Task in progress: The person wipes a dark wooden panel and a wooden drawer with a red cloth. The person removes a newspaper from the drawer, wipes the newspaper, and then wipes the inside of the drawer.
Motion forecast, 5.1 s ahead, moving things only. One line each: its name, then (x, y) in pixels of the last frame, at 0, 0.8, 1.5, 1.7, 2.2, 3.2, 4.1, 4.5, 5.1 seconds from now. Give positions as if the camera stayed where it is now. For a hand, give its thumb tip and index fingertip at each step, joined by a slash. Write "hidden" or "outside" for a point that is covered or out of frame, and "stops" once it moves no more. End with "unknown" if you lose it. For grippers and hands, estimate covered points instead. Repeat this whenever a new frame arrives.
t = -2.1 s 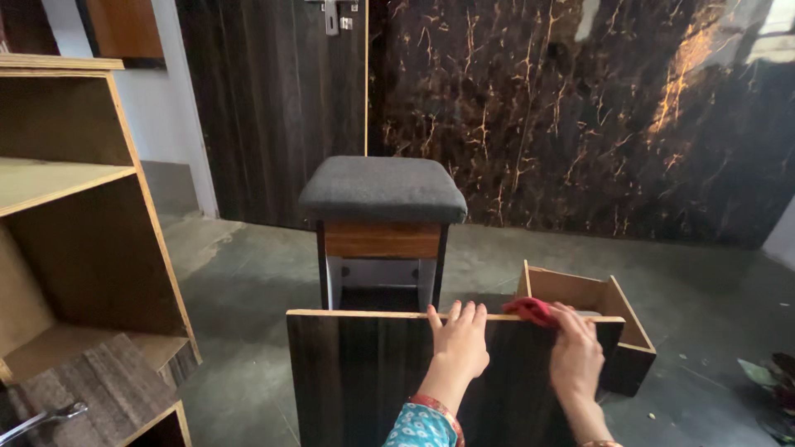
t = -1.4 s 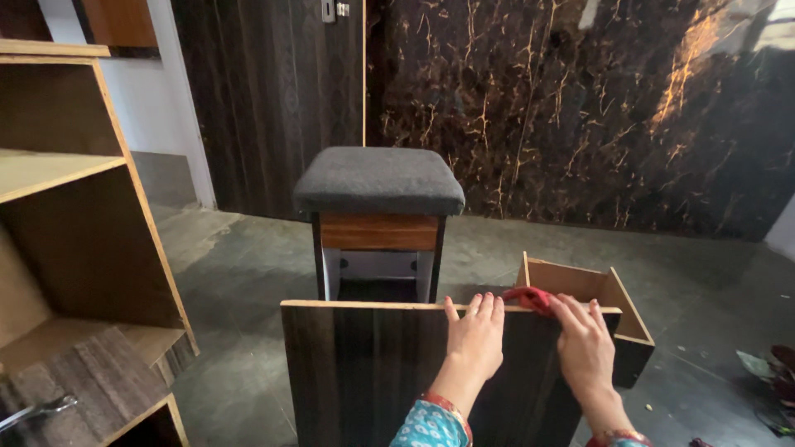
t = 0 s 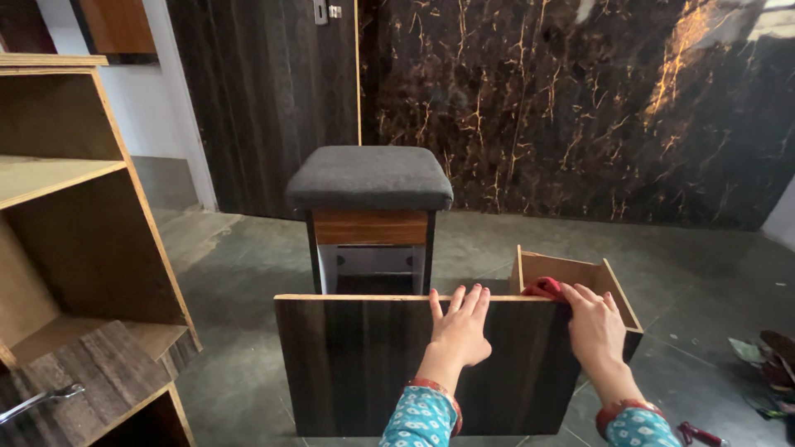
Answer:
dark wooden panel with brown back: (432, 369) (430, 371) (426, 373) (429, 371) (448, 348) (471, 308) (457, 296) (457, 305) (431, 316)
red cloth: (547, 289) (557, 289) (611, 329) (615, 325) (632, 271) (578, 147) (556, 156) (508, 152) (423, 168)
left hand: (477, 338)/(483, 288) (477, 354)/(482, 291) (488, 332)/(480, 296) (498, 307)/(487, 298) (499, 286)/(488, 282) (521, 188)/(494, 194) (471, 178)/(451, 190) (422, 175)/(408, 186) (348, 193)/(343, 202)
right hand: (575, 319)/(562, 282) (591, 308)/(577, 284) (600, 337)/(608, 324) (594, 340)/(604, 321) (611, 289)/(622, 269) (579, 176)/(599, 149) (565, 160)/(561, 159) (521, 157)/(525, 145) (443, 183)/(446, 168)

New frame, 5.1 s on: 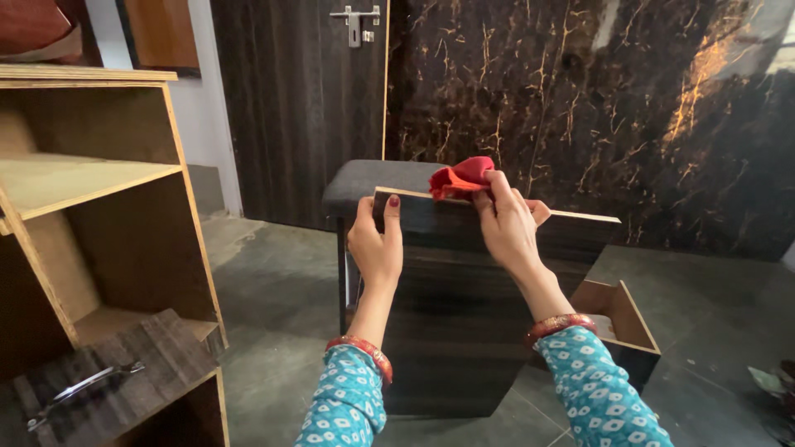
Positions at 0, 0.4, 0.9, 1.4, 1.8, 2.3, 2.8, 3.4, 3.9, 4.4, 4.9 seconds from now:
red cloth: (462, 178) (451, 193) (395, 198) (427, 213) (381, 209) (464, 208) (525, 204) (568, 206) (528, 204) (605, 222) (604, 223)
left hand: (395, 197)/(386, 205) (386, 217)/(381, 223) (368, 205)/(375, 194) (373, 200)/(369, 190) (353, 189)/(376, 185) (387, 199)/(361, 180) (465, 228)/(449, 195) (498, 243)/(494, 197) (456, 204)/(441, 209) (450, 203)/(429, 206) (441, 202)/(424, 204)
right hand: (480, 191)/(483, 178) (469, 205)/(467, 192) (411, 216)/(411, 191) (459, 224)/(433, 200) (400, 220)/(371, 196) (493, 216)/(471, 193) (550, 215)/(534, 189) (587, 215)/(574, 189) (539, 210)/(535, 196) (597, 223)/(588, 218) (551, 231)/(578, 210)

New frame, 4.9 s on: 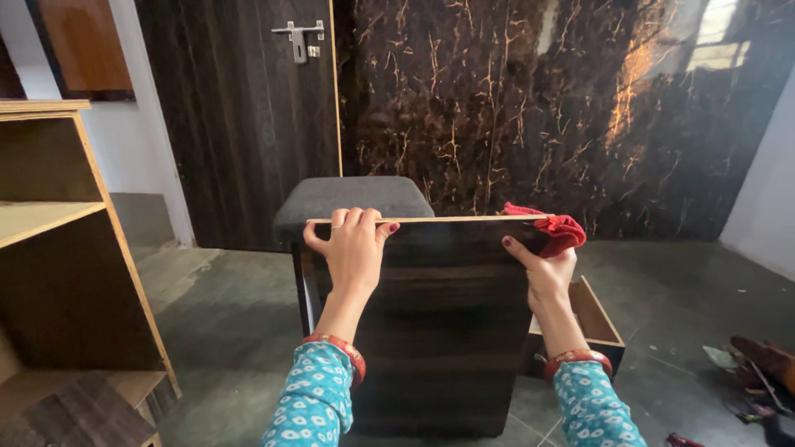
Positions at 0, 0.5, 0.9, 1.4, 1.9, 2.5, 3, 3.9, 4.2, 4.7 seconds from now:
dark wooden panel with brown back: (426, 333) (439, 316) (445, 321) (452, 345) (463, 379) (447, 397) (434, 422) (425, 430) (422, 430) (434, 438)
red cloth: (555, 230) (570, 265) (566, 284) (573, 312) (592, 361) (562, 404) outside outside outside (475, 415)
left hand: (394, 222)/(378, 225) (378, 247)/(368, 255) (321, 293)/(301, 286) (327, 336)/(311, 332) (334, 380)/(326, 378) (334, 408)/(338, 405) outside outside outside outside
right hand: (506, 241)/(530, 219) (560, 246)/(561, 249) (576, 278)/(568, 275) (586, 300)/(589, 310) (600, 349)/(602, 357) (552, 406)/(557, 407) outside outside outside (472, 419)/(469, 411)

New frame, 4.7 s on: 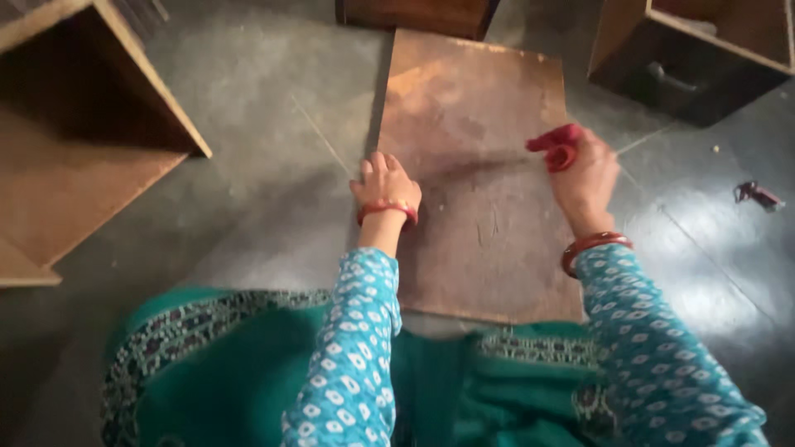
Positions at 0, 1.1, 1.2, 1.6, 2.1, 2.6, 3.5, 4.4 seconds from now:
red cloth: (556, 147) (405, 83) (424, 79) (385, 59) (394, 60) (465, 63) (479, 65) (529, 89)
left hand: (407, 180)/(388, 157) (401, 97)/(379, 88) (391, 101)/(378, 98) (412, 81)/(394, 57) (419, 85)/(402, 69) (423, 77)/(404, 65) (470, 85)/(448, 65) (486, 119)/(481, 89)
right hand: (550, 149)/(549, 140) (404, 116)/(399, 85) (420, 96)/(417, 69) (393, 90)/(389, 67) (401, 82)/(395, 57) (470, 72)/(466, 45) (485, 84)/(476, 59) (534, 121)/(521, 91)

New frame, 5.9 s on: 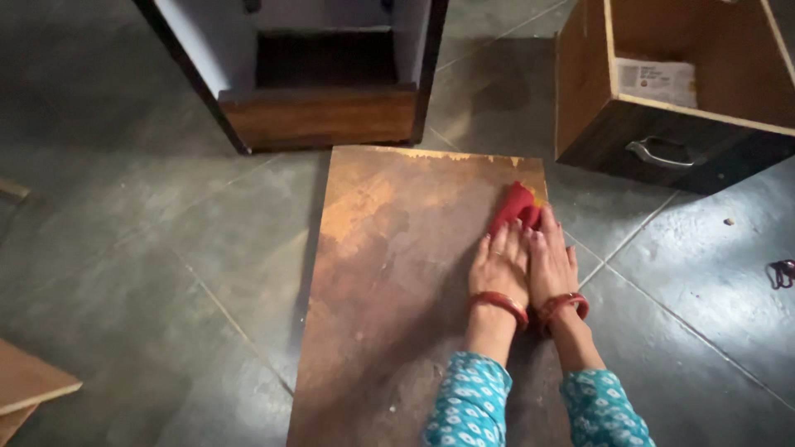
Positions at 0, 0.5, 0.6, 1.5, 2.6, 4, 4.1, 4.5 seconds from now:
red cloth: (517, 210) (487, 205) (487, 202) (376, 194) (366, 226) (366, 251) (348, 250) (472, 249)
left hand: (525, 261)/(527, 229) (499, 260)/(500, 226) (491, 256)/(490, 222) (380, 243)/(381, 217) (359, 269)/(361, 252) (348, 287)/(335, 267) (359, 285)/(336, 259) (362, 309)/(348, 274)
right hand: (539, 237)/(545, 208) (512, 233)/(513, 205) (509, 233)/(518, 205) (459, 227)/(471, 207) (421, 262)/(420, 224) (368, 297)/(367, 263) (351, 312)/(343, 273) (458, 275)/(462, 252)

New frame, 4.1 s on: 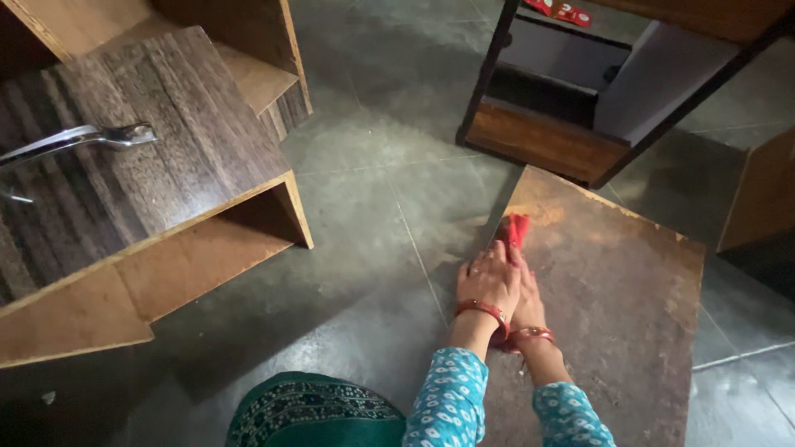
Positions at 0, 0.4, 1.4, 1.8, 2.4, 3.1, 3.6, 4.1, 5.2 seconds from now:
dark wooden panel with brown back: (581, 354) (581, 354) (581, 354) (581, 354) (581, 354) (581, 354) (565, 351) (569, 354) (645, 226)
red cloth: (512, 236) (610, 279) (601, 296) (609, 317) (670, 327) (622, 323) (618, 338) (621, 336) (697, 229)
left hand: (513, 264)/(495, 240) (502, 287)/(496, 256) (558, 327)/(563, 290) (556, 338)/(555, 297) (541, 350)/(527, 297) (487, 295)/(466, 269) (479, 269)/(464, 276) (467, 272)/(457, 275) (505, 181)/(489, 172)
right hand: (493, 285)/(500, 252) (588, 295)/(597, 278) (613, 347)/(607, 309) (617, 356)/(614, 328) (607, 347)/(648, 318) (641, 352)/(664, 330) (669, 363)/(665, 362) (686, 362)/(671, 358) (772, 247)/(765, 246)

